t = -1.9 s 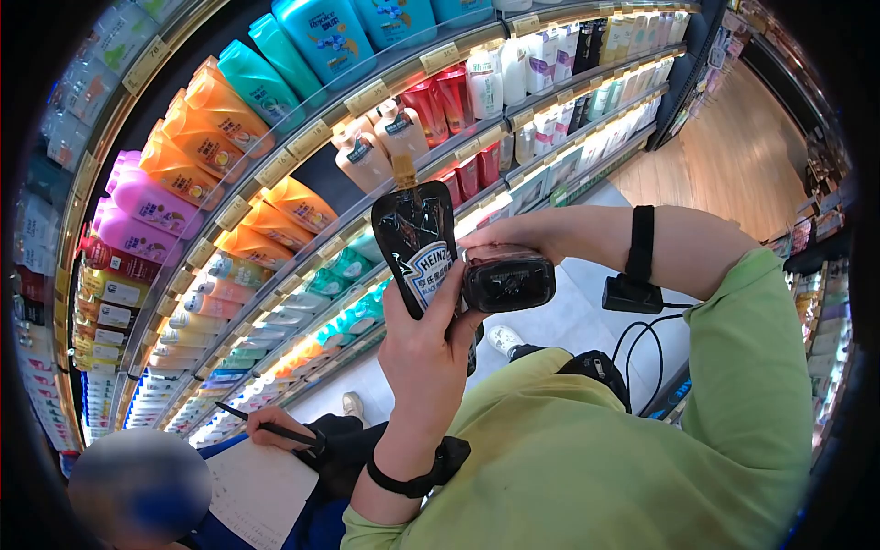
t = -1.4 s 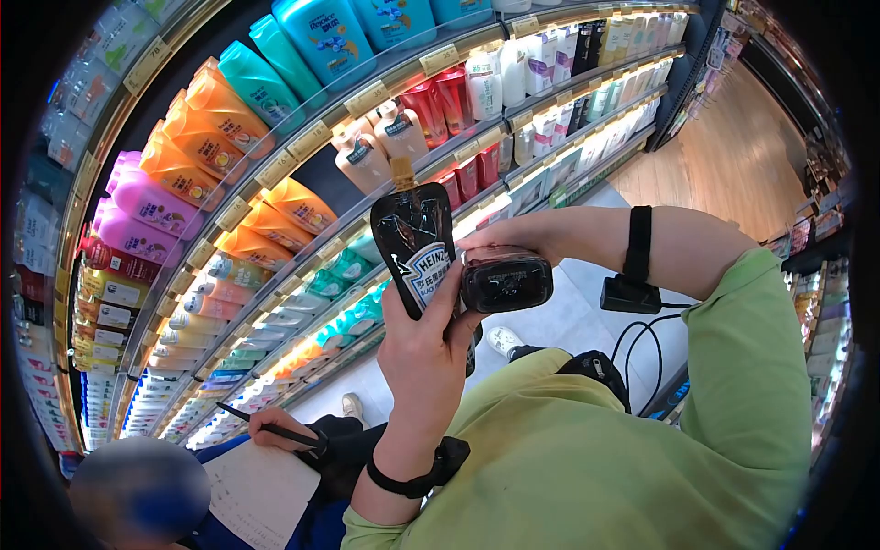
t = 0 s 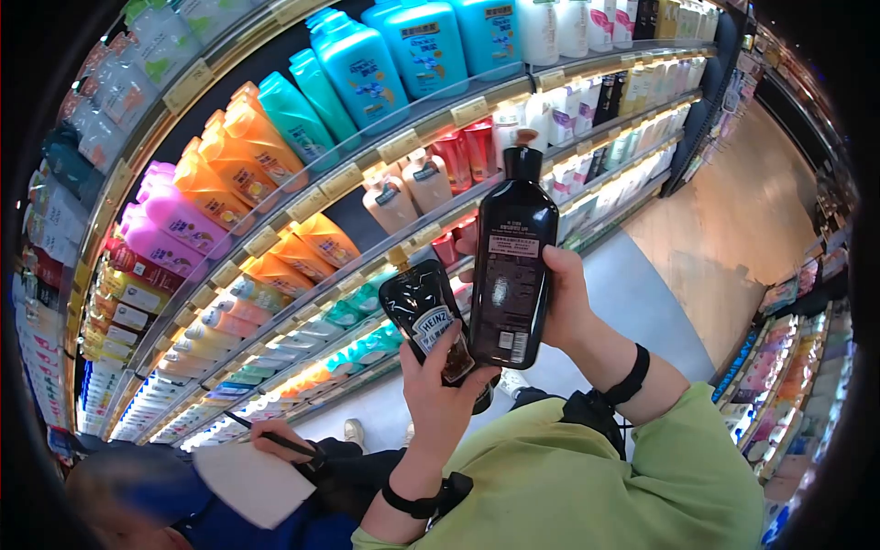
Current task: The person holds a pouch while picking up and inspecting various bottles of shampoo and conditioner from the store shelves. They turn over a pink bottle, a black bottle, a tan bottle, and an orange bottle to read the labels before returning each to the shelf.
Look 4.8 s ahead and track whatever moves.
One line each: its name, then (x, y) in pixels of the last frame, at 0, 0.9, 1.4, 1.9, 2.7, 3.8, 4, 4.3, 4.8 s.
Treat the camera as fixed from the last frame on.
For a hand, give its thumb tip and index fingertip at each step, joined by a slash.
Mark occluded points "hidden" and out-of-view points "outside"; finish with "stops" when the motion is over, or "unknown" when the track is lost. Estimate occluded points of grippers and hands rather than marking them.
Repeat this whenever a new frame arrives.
black Heinz sauce pouch: (428, 319) (478, 317) (476, 313) (477, 318) (473, 314) (467, 312) (462, 404) (444, 392) (427, 380)
black pump shampoo bottle: (512, 268) (542, 265) (537, 264) (535, 267) (532, 259) (523, 258) (501, 286) (456, 339) (346, 233)
left hand: (495, 367)/(454, 326) (527, 378)/(508, 337) (525, 377)/(507, 337) (525, 376)/(506, 340) (523, 374)/(504, 335) (516, 367)/(500, 335) (467, 366)/(485, 351) (419, 348)/(458, 349) (407, 369)/(436, 374)
right hand: (550, 241)/(483, 227) (593, 243)/(496, 235) (589, 241)/(491, 235) (584, 232)/(490, 233) (579, 232)/(487, 229) (569, 238)/(479, 230) (557, 241)/(473, 230) (479, 345)/(412, 258) (363, 245)/(353, 216)

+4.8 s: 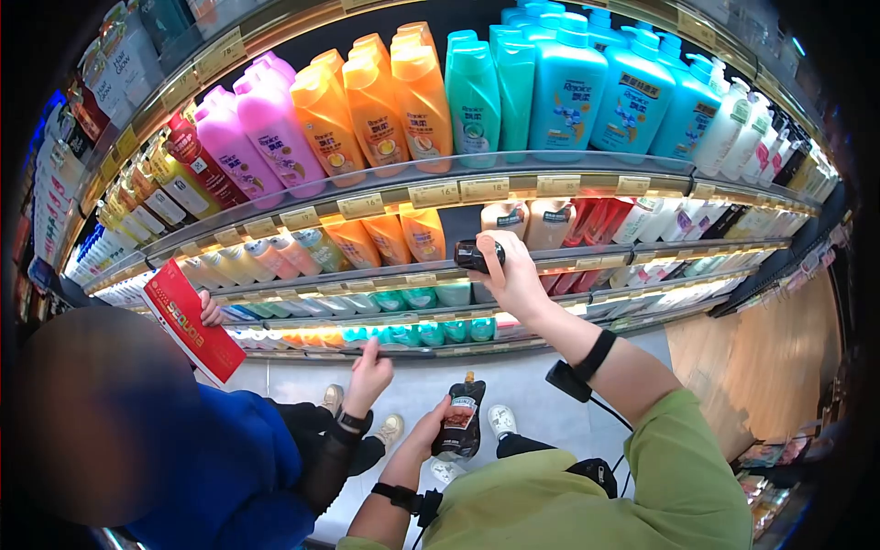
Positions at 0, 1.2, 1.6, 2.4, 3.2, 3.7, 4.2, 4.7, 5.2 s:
black Heinz sauce pouch: (461, 417) (448, 416) (446, 418) (448, 382) (370, 354) (359, 351) (353, 367) (354, 364) (353, 356)
black pump shampoo bottle: (474, 254) (451, 238) (464, 251) (460, 233) (467, 229) (461, 232) stops
left hand: (447, 398)/(473, 414) (439, 405)/(459, 413) (436, 411)/(455, 417) (444, 374)/(458, 378) (371, 362)/(379, 359) (361, 359)/(369, 357) (356, 373)/(365, 370) (357, 370)/(365, 367) (357, 364)/(366, 362)
right hand: (477, 268)/(484, 237) (451, 250)/(453, 217) (464, 257)/(466, 228) (461, 238)/(478, 229) (401, 223)/(422, 223) (364, 260)/(380, 227) (360, 231)/(376, 230) (371, 227)/(379, 225) (358, 225)/(367, 222)

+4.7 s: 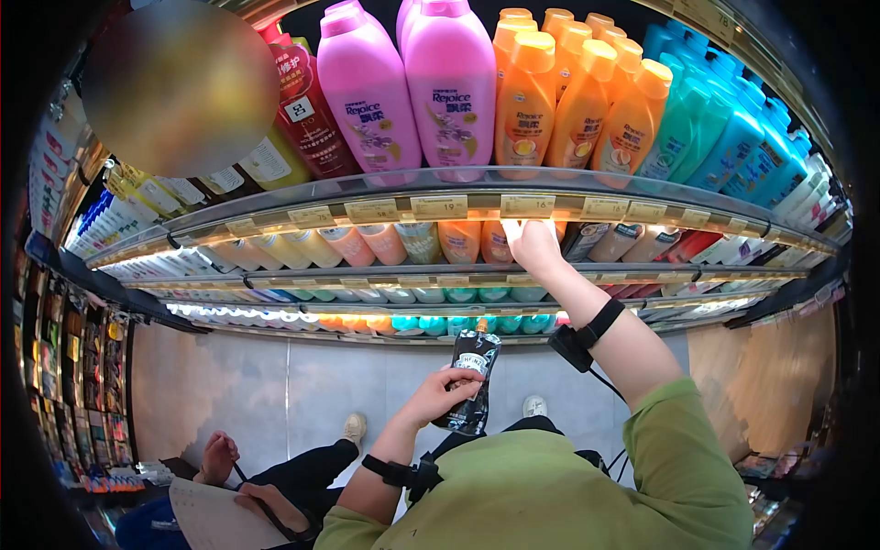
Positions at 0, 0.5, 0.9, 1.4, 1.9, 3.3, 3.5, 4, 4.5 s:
black Heinz sauce pouch: (470, 378) (471, 370) (481, 370) (637, 463) outside (813, 400) (821, 379) (834, 396) (825, 411)
left hand: (477, 387)/(480, 381) (480, 380)/(485, 376) (486, 381)/(491, 374) (615, 486)/(636, 468) outside (817, 399)/(813, 403) (825, 375)/(821, 378) (834, 401)/(830, 407) (827, 416)/(823, 421)
right hand: (503, 224)/(507, 222) (499, 222)/(500, 218) (512, 286)/(544, 230) (693, 499)/(732, 464) unknown

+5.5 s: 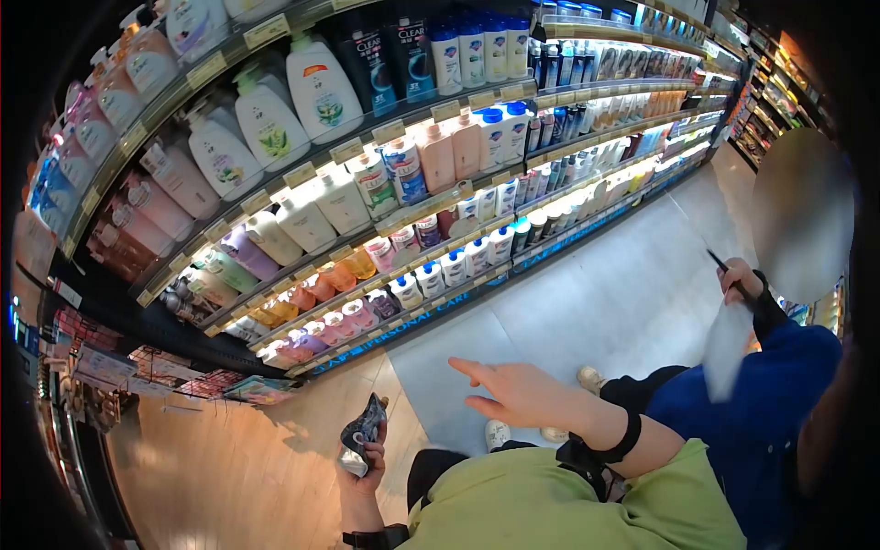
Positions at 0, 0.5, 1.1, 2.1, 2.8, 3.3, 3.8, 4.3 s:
black Heinz sauce pouch: (362, 437) (349, 381) (392, 386) (415, 337) (472, 212) (475, 215) (479, 213) (482, 211)
pale pink pump bottle: (436, 159) (436, 159) (434, 152) (465, 170) (498, 186) (500, 187) (508, 188) (511, 181)
left hand: (340, 434)/(374, 422) (328, 380)/(361, 370) (385, 378)/(403, 360) (408, 337)/(409, 332) (515, 232)/(504, 228) (518, 233)/(507, 230) stops
right hand: (472, 403)/(458, 361) (480, 251)/(485, 256) (427, 141)/(445, 125) (474, 136)/(459, 117) (496, 93)/(480, 108) (498, 99)/(482, 114) (507, 106)/(491, 119) (512, 104)/(493, 116)

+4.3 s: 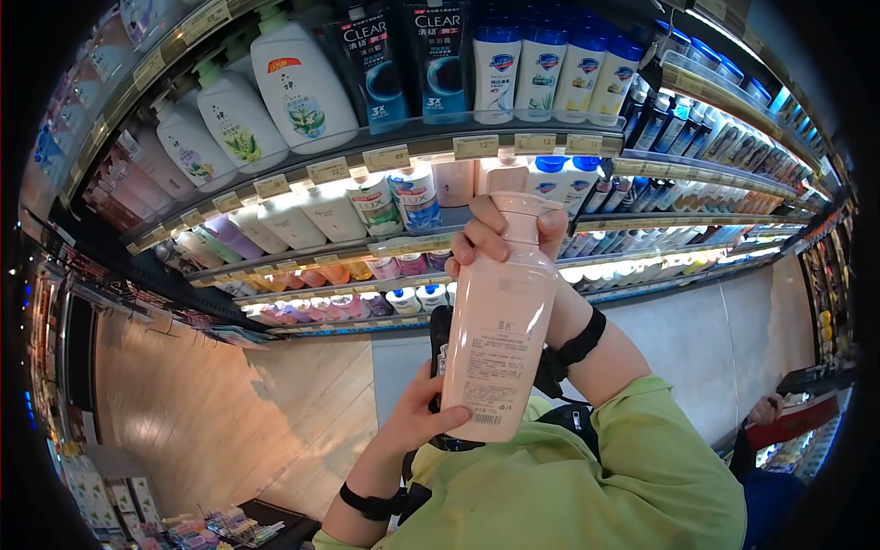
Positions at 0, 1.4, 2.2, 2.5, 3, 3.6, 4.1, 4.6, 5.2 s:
black Heinz sauce pouch: (441, 351) (361, 443) (343, 452) (331, 466) (273, 488) (233, 491) (194, 428) (225, 428) (260, 511)
pale pink pump bottle: (499, 327) (457, 199) (453, 199) (442, 202) (435, 203) stops
left hand: (468, 413)/(475, 385) (348, 438)/(370, 439) (332, 447)/(348, 443) (330, 466)/(333, 455) (274, 490)/(275, 479) (232, 492)/(232, 484) (185, 449)/(190, 394) (205, 416)/(229, 404) (225, 367)/(244, 334)
right hand: (548, 218)/(507, 228) (447, 200)/(466, 183) (446, 172)/(465, 171) (449, 190)/(462, 168) (262, 418)/(265, 417) (215, 463)/(188, 429) (203, 412)/(215, 392) (242, 452)/(253, 449) (262, 527)/(268, 534)

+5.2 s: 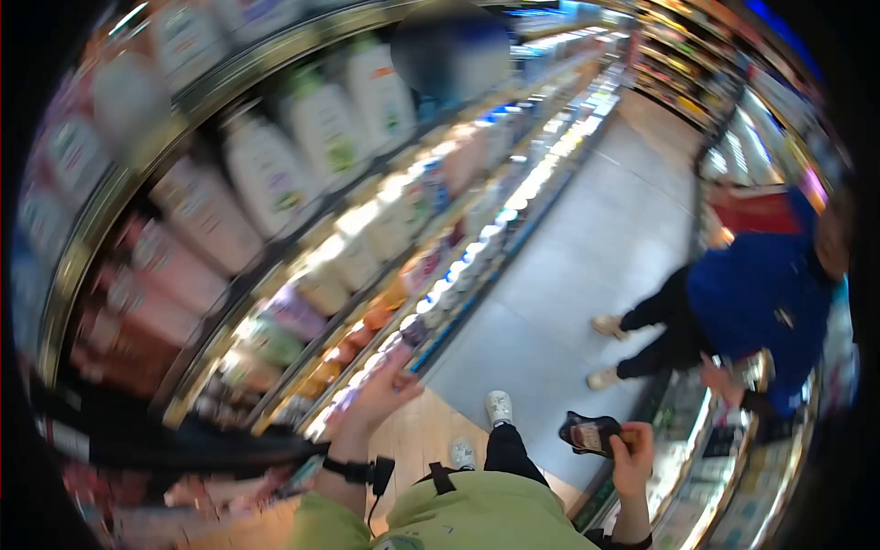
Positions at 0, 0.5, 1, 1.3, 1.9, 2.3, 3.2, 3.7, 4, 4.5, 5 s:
black Heinz sauce pouch: (594, 434) (633, 485) (696, 505) (704, 508) (722, 456) (720, 423) (720, 401) (716, 380) stops
left hand: (421, 392)/(406, 353) (606, 485)/(625, 470) (679, 501)/(685, 496) (688, 501)/(692, 501) (708, 455)/(709, 456) (708, 421)/(706, 425) (706, 402)/(707, 415) (707, 383)/(713, 395) (707, 377)/(711, 390) (711, 379)/(714, 386) (716, 376)/(718, 382)
right hand: (613, 438)/(623, 429) (656, 502)/(665, 492) (706, 516)/(715, 510) (714, 518)/(723, 512) (733, 459)/(740, 458) (729, 428)/(736, 426) (729, 412)/(733, 413) (720, 390)/(726, 389) (720, 385)/(725, 384) (718, 386)/(721, 392) (716, 384)/(719, 391)

